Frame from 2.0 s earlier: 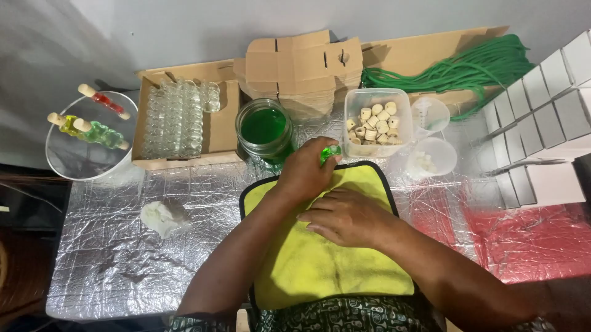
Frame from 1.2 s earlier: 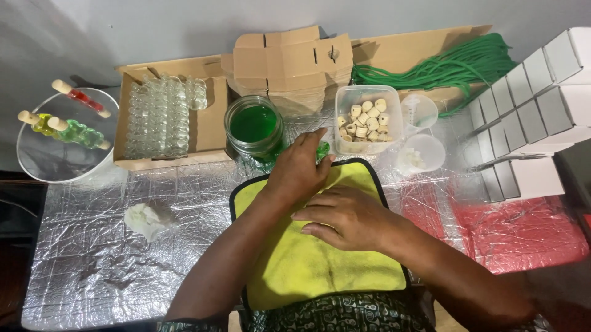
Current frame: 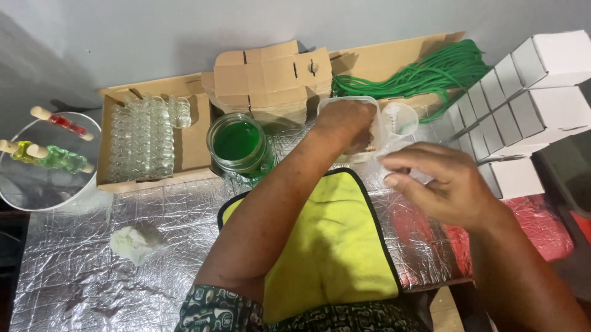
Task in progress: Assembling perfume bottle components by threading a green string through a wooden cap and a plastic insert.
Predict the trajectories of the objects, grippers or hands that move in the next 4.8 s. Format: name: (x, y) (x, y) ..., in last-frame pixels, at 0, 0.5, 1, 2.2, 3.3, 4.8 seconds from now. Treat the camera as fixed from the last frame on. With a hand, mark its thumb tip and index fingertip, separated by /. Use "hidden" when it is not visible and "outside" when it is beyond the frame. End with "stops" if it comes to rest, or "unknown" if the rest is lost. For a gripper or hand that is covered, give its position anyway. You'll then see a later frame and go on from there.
wooden cap: hidden (358, 141) (307, 163) (298, 226) (279, 214) (294, 170)
green string: hidden hidden hidden (312, 194) (297, 314) (295, 259)
left hand: (366, 136)/(366, 121) (355, 149)/(357, 138) (308, 171)/(313, 152) (298, 239)/(310, 216) (277, 225)/(290, 206) (293, 180)/(294, 159)
right hand: (391, 181)/(383, 161) (389, 72)/(388, 63) (369, 74)/(362, 73) (339, 196)/(337, 194) (336, 315)/(328, 283) (311, 186)/(309, 181)

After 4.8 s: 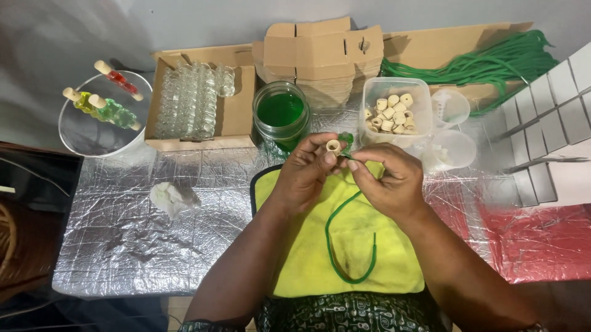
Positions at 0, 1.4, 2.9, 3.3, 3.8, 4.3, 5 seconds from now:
left hand: (331, 156)/(334, 136) (347, 166)/(341, 144) stops

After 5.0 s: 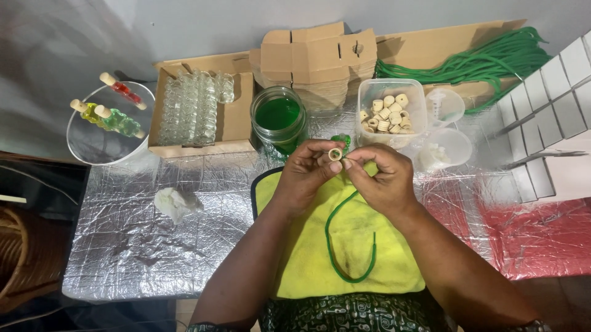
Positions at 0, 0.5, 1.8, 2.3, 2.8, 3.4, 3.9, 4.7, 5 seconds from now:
left hand: (340, 163)/(335, 143) (339, 163)/(334, 143) (341, 164)/(338, 143) (336, 159)/(334, 145) (333, 156)/(335, 151) (330, 157)/(332, 159) (326, 157)/(330, 163) (325, 157)/(334, 168) (324, 158)/(332, 167)
right hand: (345, 159)/(347, 157) (345, 157)/(345, 156) (347, 157)/(345, 138) (347, 157)/(337, 144) (345, 159)/(334, 145) stops

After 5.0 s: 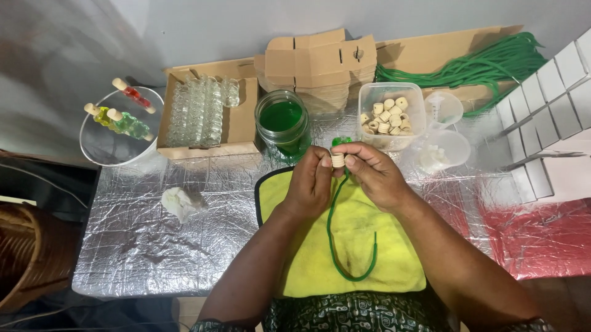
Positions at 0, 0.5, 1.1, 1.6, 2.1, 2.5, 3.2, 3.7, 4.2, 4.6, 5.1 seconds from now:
green string: (329, 227) (330, 227) (333, 226) (336, 223) (341, 215) (345, 205) (349, 190) (348, 184) (353, 187) stops
left hand: (327, 157)/(334, 166) (326, 158)/(331, 165) (333, 155)/(337, 165) (320, 148)/(322, 161) (308, 151)/(306, 161) (294, 158)/(293, 169) (275, 161)/(277, 170) (259, 162)/(263, 174) (242, 164)/(246, 175) (232, 167)/(237, 178) (223, 170)/(229, 180)
right hand: (350, 160)/(337, 149) (342, 169)/(338, 149) (337, 168)/(336, 145) stops

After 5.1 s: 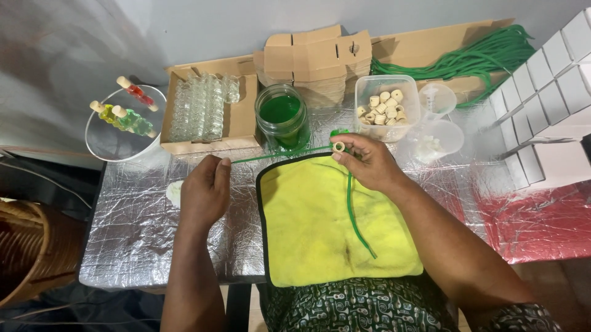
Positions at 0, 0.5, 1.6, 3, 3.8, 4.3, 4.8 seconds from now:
wooden cap: (339, 147) (340, 146) (326, 173) hidden hidden hidden hidden
green string: (350, 175) (351, 175) (350, 197) (342, 173) (347, 172) stops
left hand: (224, 160)/(229, 170) (212, 163)/(219, 172) (299, 190)/(295, 200) (330, 139)/(331, 142) (339, 155)/(340, 143) (338, 151)/(341, 140) (339, 148)/(339, 140)
right hand: (336, 154)/(331, 138) (339, 155)/(333, 138) (339, 173)/(329, 167) (342, 151)/(336, 140) (344, 151)/(347, 138) (346, 151)/(342, 133) (348, 147)/(345, 135)

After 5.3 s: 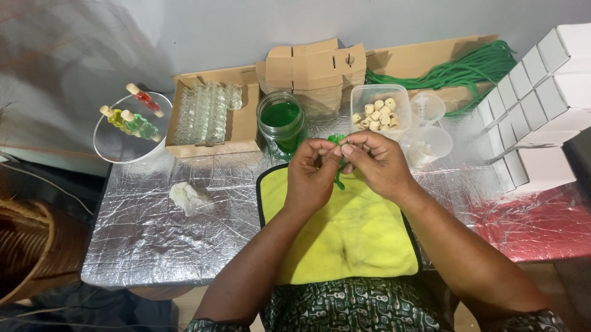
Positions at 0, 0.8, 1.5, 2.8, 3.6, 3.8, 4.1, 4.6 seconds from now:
wooden cap: hidden hidden hidden (328, 148) (351, 165) (352, 166) (350, 164) (352, 155)
green string: (339, 173) (333, 140) (336, 185) (331, 205) (335, 215) (334, 219) (337, 217) (343, 162)
left hand: (337, 150)/(333, 146) (322, 137)/(348, 152) (328, 163)/(342, 167) (329, 161)/(343, 170) (341, 169)/(346, 171) (339, 165)/(344, 168) (334, 156)/(340, 162) (345, 163)/(359, 171)
right hand: (344, 148)/(340, 142) (334, 128)/(335, 120) (342, 204)/(336, 201) (350, 244)/(344, 235) (348, 173)/(335, 153) (351, 176)/(338, 154) (349, 173)/(340, 152) (351, 160)/(343, 144)

